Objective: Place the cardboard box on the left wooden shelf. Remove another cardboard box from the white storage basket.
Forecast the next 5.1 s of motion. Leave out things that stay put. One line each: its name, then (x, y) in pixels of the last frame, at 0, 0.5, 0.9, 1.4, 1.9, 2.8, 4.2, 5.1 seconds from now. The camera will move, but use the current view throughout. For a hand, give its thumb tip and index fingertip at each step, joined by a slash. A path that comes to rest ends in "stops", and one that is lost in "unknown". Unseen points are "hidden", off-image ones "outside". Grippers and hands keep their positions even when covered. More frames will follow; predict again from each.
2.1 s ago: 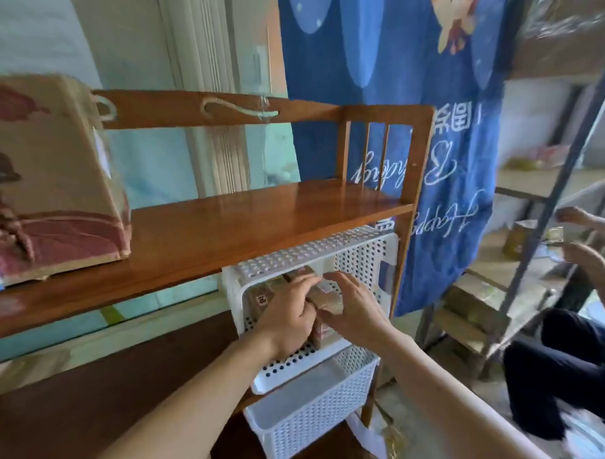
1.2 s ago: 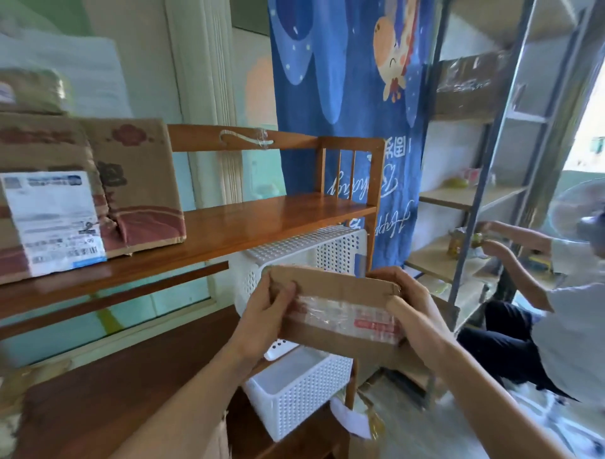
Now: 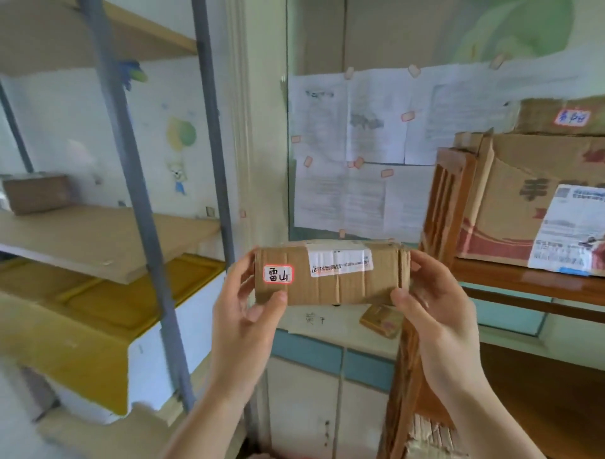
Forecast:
flat cardboard box with red-printed tape: (331, 274) (116, 240) (46, 227) (73, 217) (118, 234) hidden hidden hidden
left hand: (289, 288)/(270, 252) (39, 250)/(49, 237) outside (30, 206)/(41, 206) (92, 219)/(106, 217) (318, 403)/(379, 360) outside outside
right hand: (391, 290)/(403, 256) (167, 259)/(170, 235) (81, 249)/(94, 219) (98, 227)/(103, 211) (121, 229)/(135, 226) outside/(467, 450) outside outside

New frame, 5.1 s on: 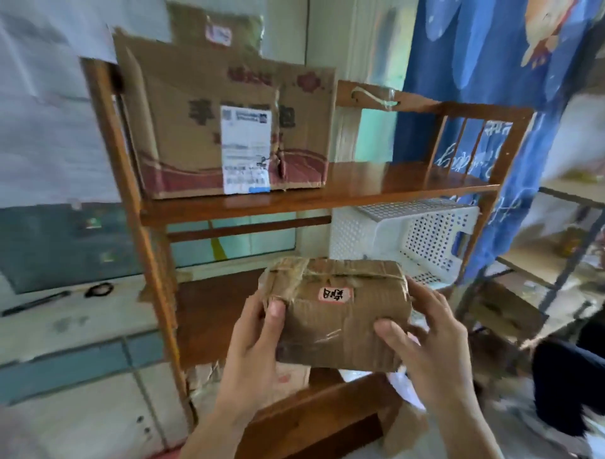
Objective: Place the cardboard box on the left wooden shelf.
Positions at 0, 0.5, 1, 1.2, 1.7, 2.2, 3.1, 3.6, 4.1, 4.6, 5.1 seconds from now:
worn cardboard box with clear tape: (336, 312) outside hidden hidden hidden hidden hidden hidden hidden hidden hidden
left hand: (280, 300)/(297, 280) outside unknown

